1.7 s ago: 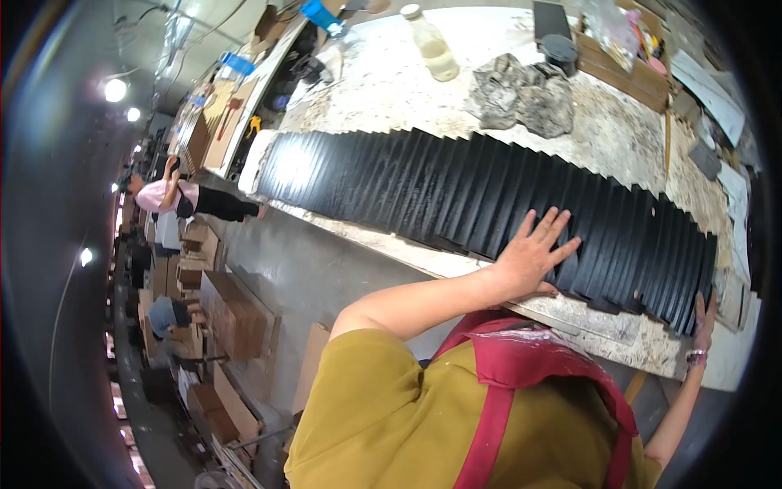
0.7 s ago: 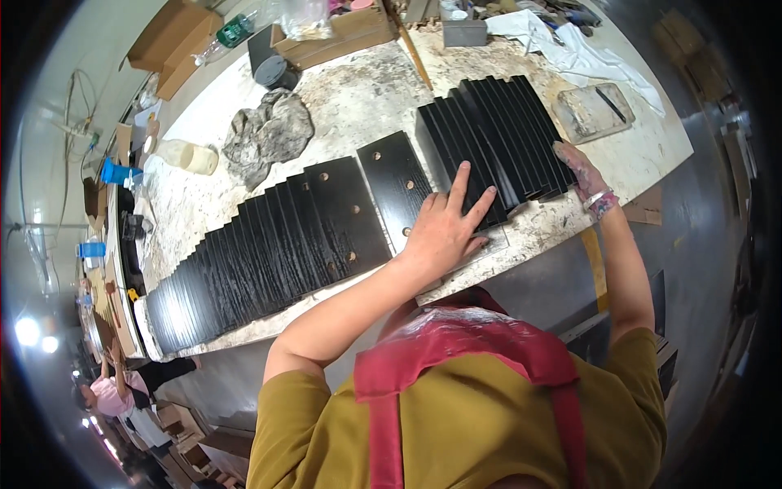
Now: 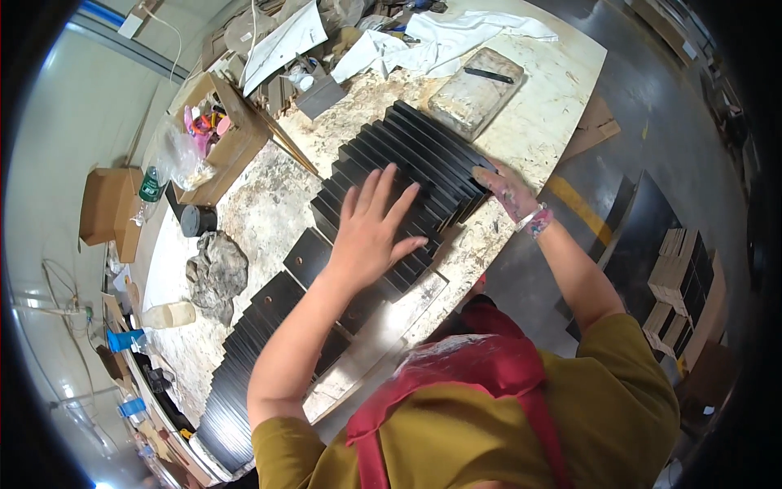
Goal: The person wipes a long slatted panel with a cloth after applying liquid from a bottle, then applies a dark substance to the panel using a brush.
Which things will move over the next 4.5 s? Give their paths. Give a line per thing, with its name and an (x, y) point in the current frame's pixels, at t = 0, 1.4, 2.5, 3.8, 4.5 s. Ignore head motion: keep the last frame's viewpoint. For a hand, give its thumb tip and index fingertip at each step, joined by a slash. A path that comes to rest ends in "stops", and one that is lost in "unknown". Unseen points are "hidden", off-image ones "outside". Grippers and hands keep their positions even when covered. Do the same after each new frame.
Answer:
row of overlapping black slats: (324, 257) (326, 292) (349, 226) (358, 216) (359, 270)
left hand: (421, 240)/(413, 185) (319, 270)/(295, 236) (313, 195)/(317, 193) (314, 188)/(315, 179) (376, 169)/(346, 139)
right hand: (484, 170)/(474, 155) (366, 330)/(348, 313) (392, 291)/(404, 269) (368, 294)/(396, 285) (382, 304)/(410, 292)

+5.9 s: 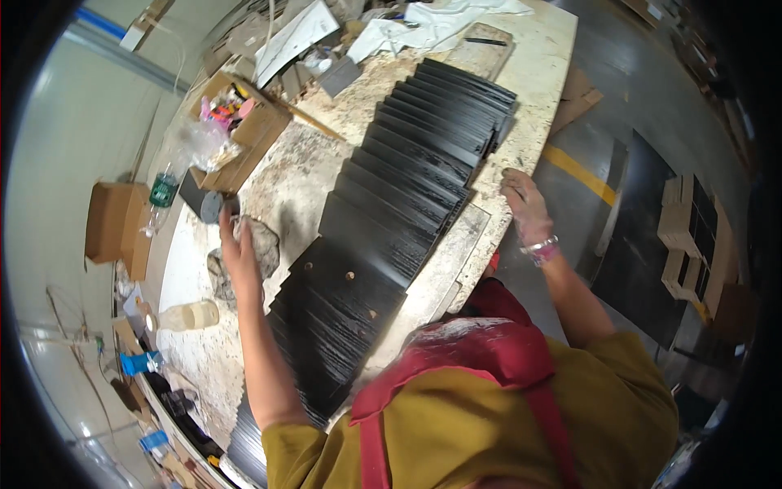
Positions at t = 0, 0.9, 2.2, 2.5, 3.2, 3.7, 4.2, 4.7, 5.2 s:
row of overlapping black slats: (373, 238) (331, 301) (306, 347) (318, 321) (337, 269) (343, 281) (315, 334) (316, 342) (330, 320)
left hand: (245, 223)/(227, 209) (347, 308)/(301, 307) (359, 360)/(313, 332) (324, 387)/(299, 364) (275, 342)/(271, 327) (268, 365)/(257, 348) (265, 382)/(244, 366) (287, 361)/(263, 339) (290, 290)/(291, 282)
right hand: (504, 188)/(504, 175) (408, 241)/(382, 209) (355, 346)/(328, 322) (356, 385)/(337, 374) (333, 387)/(314, 363) (325, 418)/(302, 386) (322, 424)/(302, 392) (326, 404)/(327, 364) (335, 393)/(335, 359)

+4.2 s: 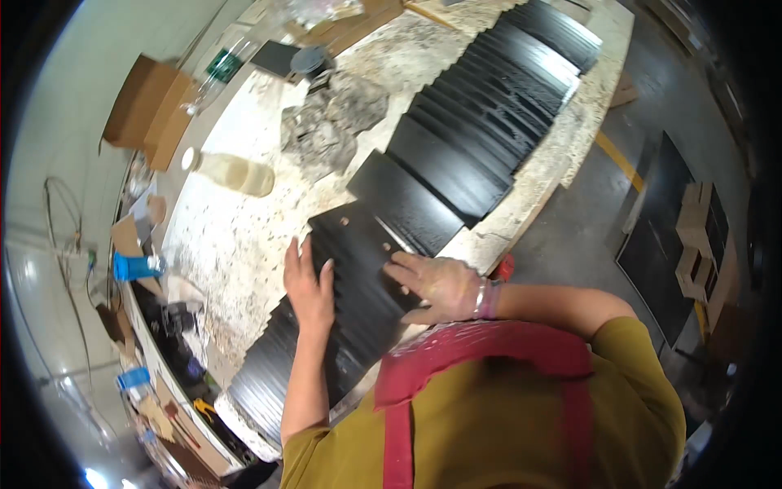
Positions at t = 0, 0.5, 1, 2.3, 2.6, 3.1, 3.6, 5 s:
row of overlapping black slats: (409, 202) (412, 208) (423, 194) (379, 259) (377, 263) (367, 252) (408, 213) (470, 123)
left hand: (329, 265)/(306, 239) (380, 222)/(356, 188) (386, 151)/(386, 147) (286, 355)/(259, 364) (306, 326)/(271, 332) (276, 314)/(262, 304) (310, 289)/(294, 265) (474, 46)/(464, 47)
right hand: (410, 316)/(391, 267) (430, 277)/(433, 226) (441, 263)/(446, 219) (420, 319)/(374, 299) (417, 322)/(373, 292) (383, 330)/(355, 284) (393, 333)/(374, 293) (539, 98)/(557, 98)

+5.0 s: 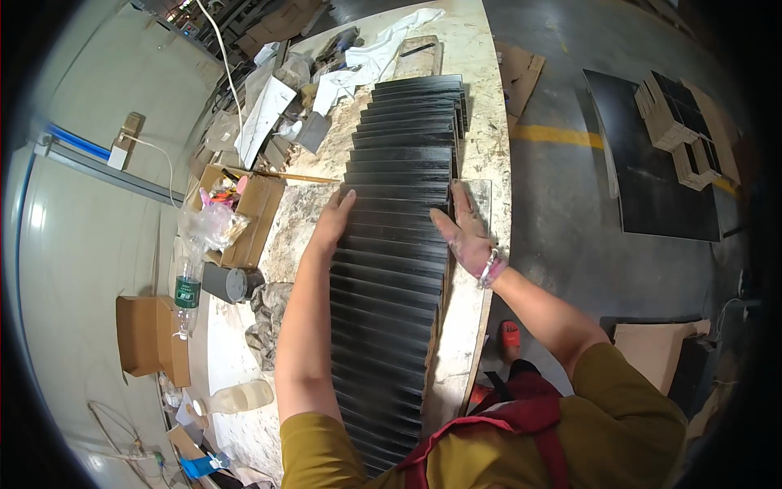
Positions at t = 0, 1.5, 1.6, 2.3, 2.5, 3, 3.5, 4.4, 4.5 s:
row of overlapping black slats: (389, 275) (393, 253) (393, 257) (375, 415) (376, 419) (375, 414) (359, 474) outside (358, 488)
left hand: (353, 190)/(352, 188) (324, 179)/(308, 167) (315, 195)/(299, 180) outside outside outside outside outside/(303, 479) (321, 486)/(319, 474)
right hand: (433, 216)/(458, 185) (438, 175)/(463, 142) (442, 173)/(466, 141) (450, 138)/(465, 114) (449, 132)/(453, 118) (459, 116)/(464, 105) outside outside outside

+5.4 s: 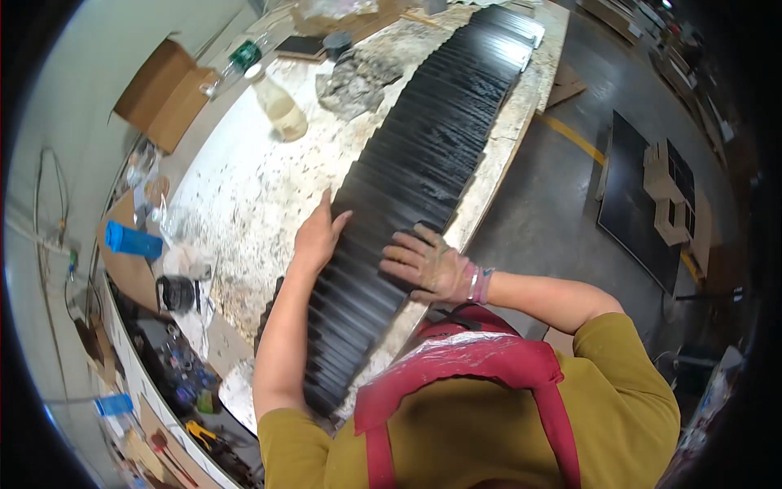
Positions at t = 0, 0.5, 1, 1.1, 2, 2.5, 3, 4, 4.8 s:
row of overlapping black slats: (422, 165) (458, 118) (480, 67) (484, 61) (505, 43) (523, 24) (523, 20) (523, 17) (515, 41)
left hand: (348, 213)/(325, 190) (366, 146)/(346, 134) (416, 87)/(398, 72) (422, 77)/(404, 60) (464, 21)/(438, 14) (458, 25)/(442, 31) (464, 28)/(443, 30) (472, 19)/(457, 24) (347, 77)/(337, 88)
right hand: (416, 299)/(385, 264) (464, 216)/(464, 200) (494, 145)/(487, 134) (505, 116)/(503, 107) (527, 47)/(542, 41) (515, 40)/(536, 27) (517, 41)/(531, 29) (528, 41)/(521, 42) (540, 45)/(533, 44)

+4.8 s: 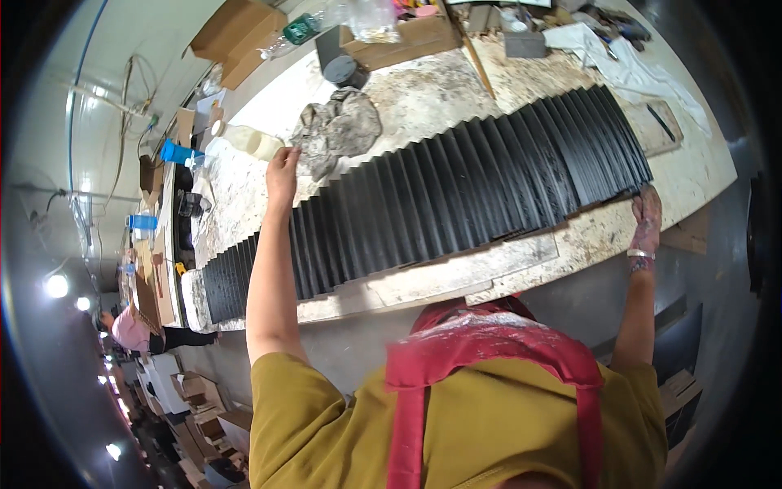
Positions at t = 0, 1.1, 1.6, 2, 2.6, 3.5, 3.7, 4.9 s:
stained grey cloth: (335, 130) (523, 327) (550, 362) (532, 357) (557, 350) (348, 246) (327, 281) (348, 230)
white-capped bottle of yellowish liquid: (248, 141) (248, 141) (248, 141) (248, 141) (248, 141) (248, 141) (248, 141) (270, 155)
left hand: (297, 149)/(297, 149) (501, 300)/(504, 282) (550, 319)/(545, 308) (559, 307)/(543, 304) (393, 270)/(410, 239) (310, 177)/(343, 164) (288, 199)/(319, 177) (285, 166)/(265, 139)
right hand: (648, 205)/(650, 189) (598, 275)/(582, 236) (594, 367)/(607, 347) (565, 367)/(567, 347) (601, 360)/(607, 352) (436, 313)/(464, 274) (365, 286)/(410, 206) (384, 209)/(373, 189)

